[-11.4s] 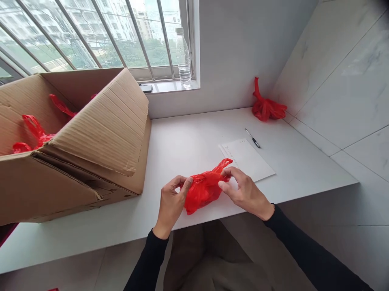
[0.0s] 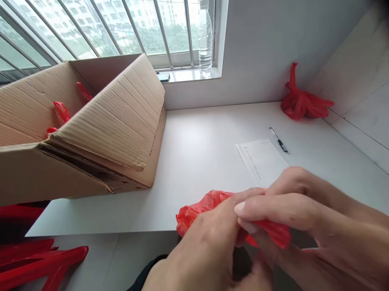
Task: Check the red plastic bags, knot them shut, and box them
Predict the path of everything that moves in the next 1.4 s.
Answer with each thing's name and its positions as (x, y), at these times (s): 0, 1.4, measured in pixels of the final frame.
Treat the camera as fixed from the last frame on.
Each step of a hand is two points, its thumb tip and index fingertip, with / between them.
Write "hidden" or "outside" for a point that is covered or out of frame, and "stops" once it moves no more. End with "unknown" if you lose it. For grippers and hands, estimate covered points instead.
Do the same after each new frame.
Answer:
red plastic bag: (210, 212) (221, 210)
left hand: (260, 240)/(257, 192) (209, 201)/(224, 202)
right hand: (261, 225)/(244, 220) (229, 179)/(216, 177)

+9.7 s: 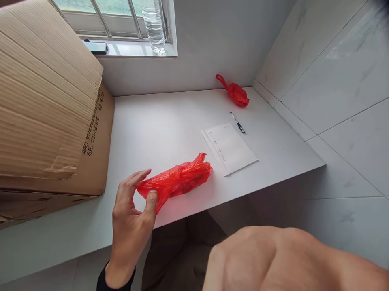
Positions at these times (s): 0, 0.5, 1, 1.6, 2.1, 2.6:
red plastic bag: (176, 179) (176, 179) (174, 180) (174, 183) (180, 184) (177, 195)
left hand: (156, 188)/(150, 171) (154, 189)/(151, 172) (156, 190)/(153, 172) (153, 190)/(145, 171) (134, 195)/(139, 184) (160, 209)/(145, 208)

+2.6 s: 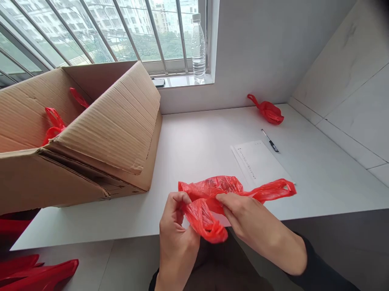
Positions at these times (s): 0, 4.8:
red plastic bag: (213, 198) (221, 223)
right hand: (228, 204)/(217, 207) (236, 208)/(210, 208)

